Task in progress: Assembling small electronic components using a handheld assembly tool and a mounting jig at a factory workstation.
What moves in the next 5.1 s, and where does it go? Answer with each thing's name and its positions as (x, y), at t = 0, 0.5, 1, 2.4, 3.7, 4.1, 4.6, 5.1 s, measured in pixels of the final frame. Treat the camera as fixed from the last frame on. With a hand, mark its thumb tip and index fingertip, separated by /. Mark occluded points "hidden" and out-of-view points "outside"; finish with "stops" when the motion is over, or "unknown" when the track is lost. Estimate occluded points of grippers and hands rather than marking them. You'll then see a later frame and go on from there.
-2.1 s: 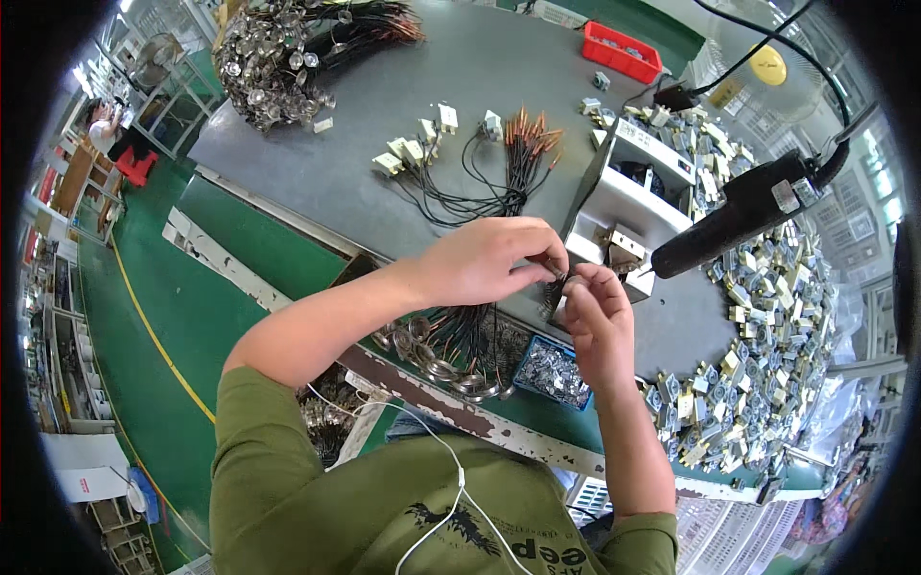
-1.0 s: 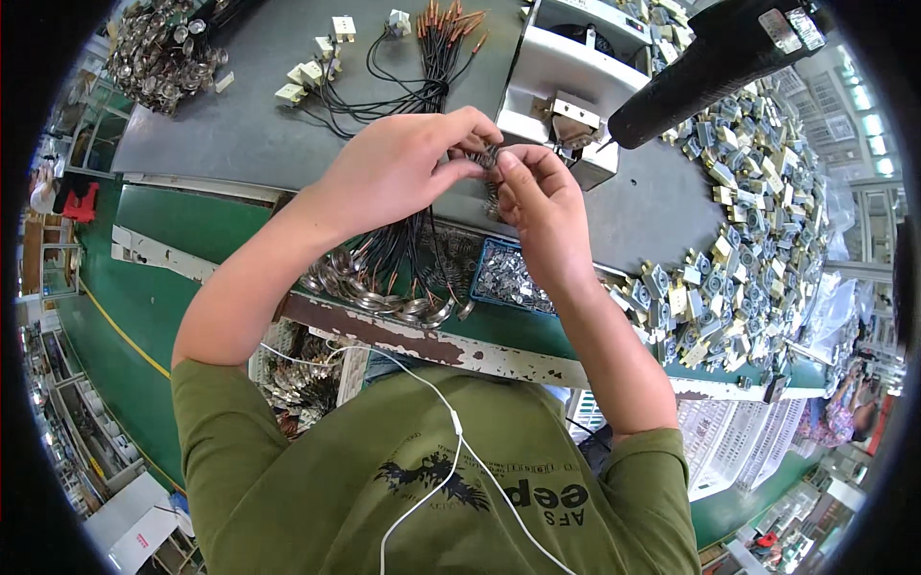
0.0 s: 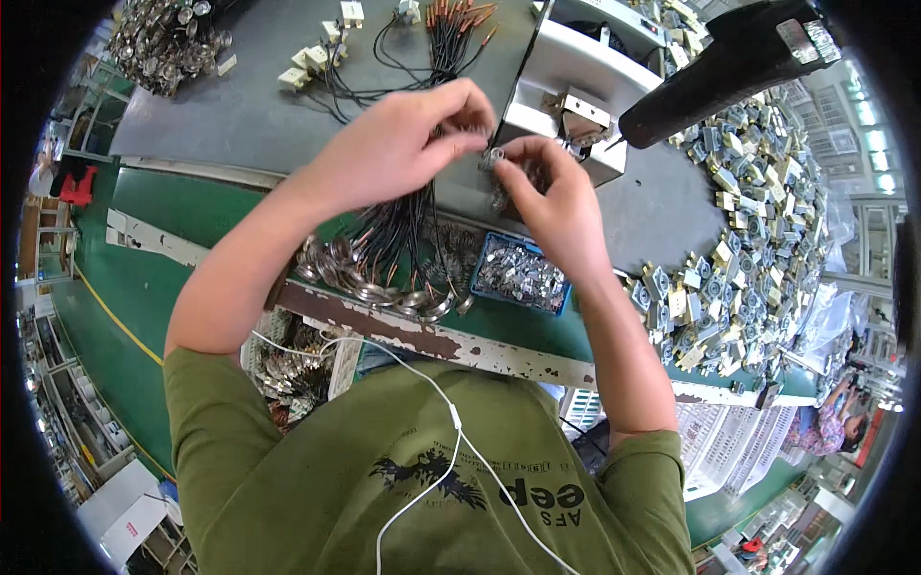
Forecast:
metal bellows disc with black capillary lead: hidden hidden hidden (455, 189) (513, 240) (511, 248) (556, 226) (615, 226)
tangled bunch of small springs: (501, 180) (455, 233) hidden hidden hidden hidden hidden hidden
left hand: (480, 142)/(477, 122) (403, 175)/(422, 162) (377, 218)/(389, 214) (350, 217)/(352, 217) (552, 191)/(561, 176) (540, 191)/(544, 183) (496, 229)/(522, 208) (501, 200)/(527, 191)
right hand: (496, 168)/(504, 156) (485, 214)/(481, 187) (449, 213)/(441, 198) (452, 164)/(462, 137) (524, 259)/(510, 242) (517, 268)/(502, 242) (559, 239)/(560, 210) (586, 239)/(592, 191)

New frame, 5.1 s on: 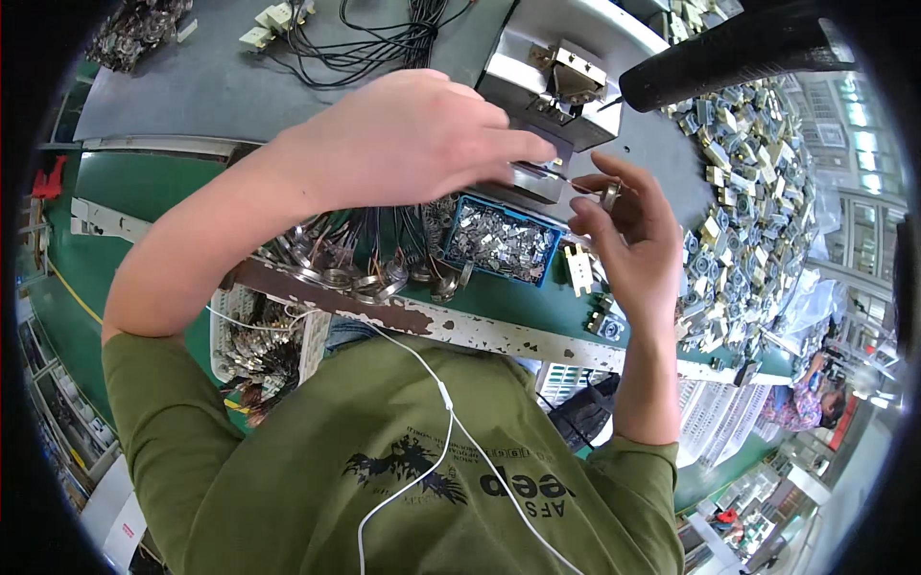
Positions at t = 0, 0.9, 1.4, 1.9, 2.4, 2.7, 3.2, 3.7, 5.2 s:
black electric screwdriver: (727, 57) (727, 57) (727, 57) (727, 57) (727, 57) (727, 57) (727, 57) (710, 73) (713, 43)
metal bellows disc with black capillary lead: (604, 194) (554, 183) (550, 199) (569, 171) (522, 198) (512, 207) (549, 152) (524, 150) (532, 154)
left hand: (476, 162)/(506, 152) (483, 149)/(486, 139) (466, 176)/(467, 162) (475, 164)/(495, 151) (484, 199)/(476, 164) (478, 215)/(475, 178) (524, 167)/(539, 139) (507, 163)/(529, 140) (507, 167)/(522, 145)
right hand: (571, 207)/(578, 155) (570, 175)/(537, 144) (561, 211)/(550, 174) (568, 188)/(571, 152) (523, 223)/(510, 181) (520, 226)/(510, 184) (698, 153)/(718, 116) outside/(764, 0) outside

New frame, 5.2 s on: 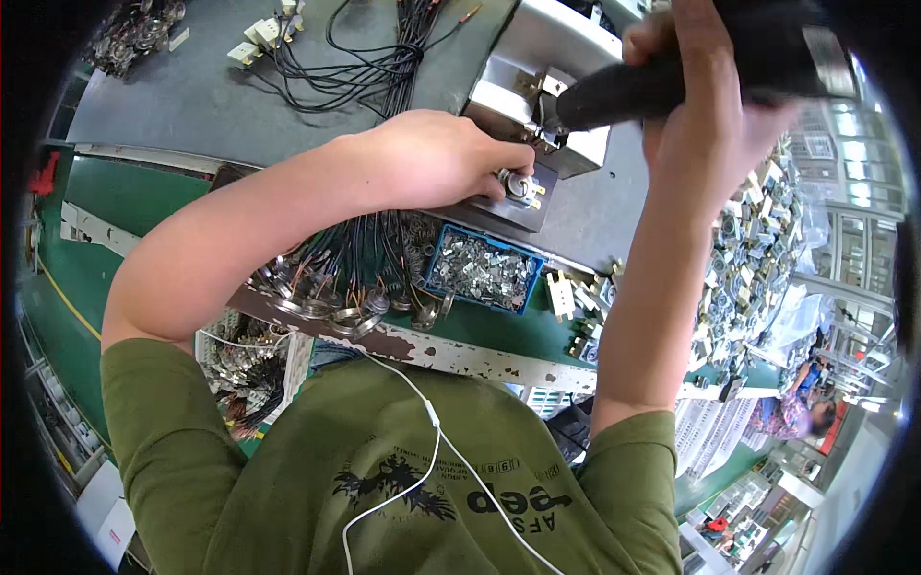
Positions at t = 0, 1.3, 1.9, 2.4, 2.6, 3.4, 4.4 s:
black electric screwdriver: (705, 75) (703, 152) (679, 151) (663, 153) (673, 179) (736, 134) (706, 57)
left hand: (491, 195)/(507, 172) (494, 195)/(512, 173) (496, 192)/(515, 169) (486, 193)/(503, 169) (497, 193)/(522, 172) (471, 270)/(485, 256) (472, 266)/(468, 260)
right hand: (712, 6)/outside (700, 72)/(737, 71) (642, 78)/(677, 75) (626, 93)/(680, 73) (735, 122)/(752, 99) (747, 66)/(810, 107) (658, 18)/outside

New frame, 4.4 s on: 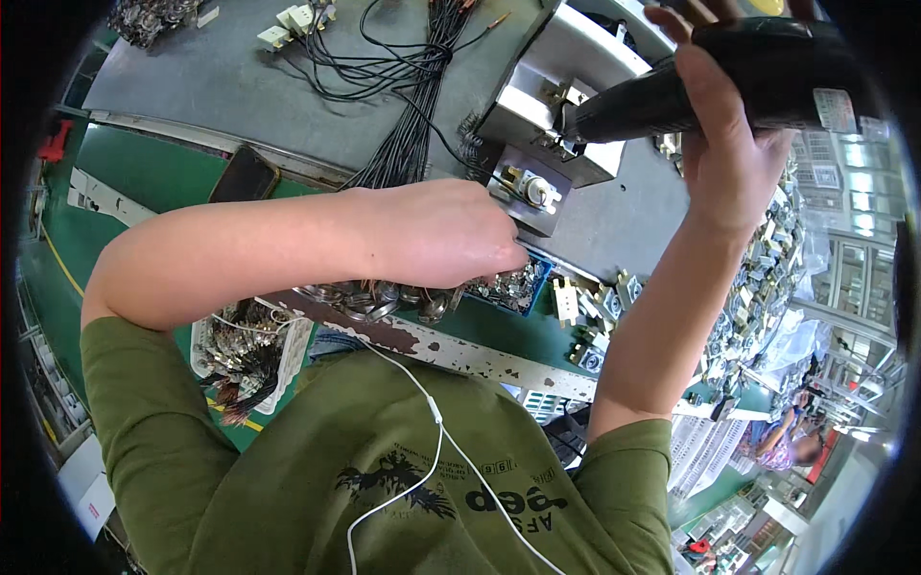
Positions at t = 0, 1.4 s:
black electric screwdriver: (727, 83) (694, 143)
left hand: (484, 265)/(479, 259) (496, 195)/(505, 186)
right hand: (686, 44)/outside (599, 74)/(688, 58)

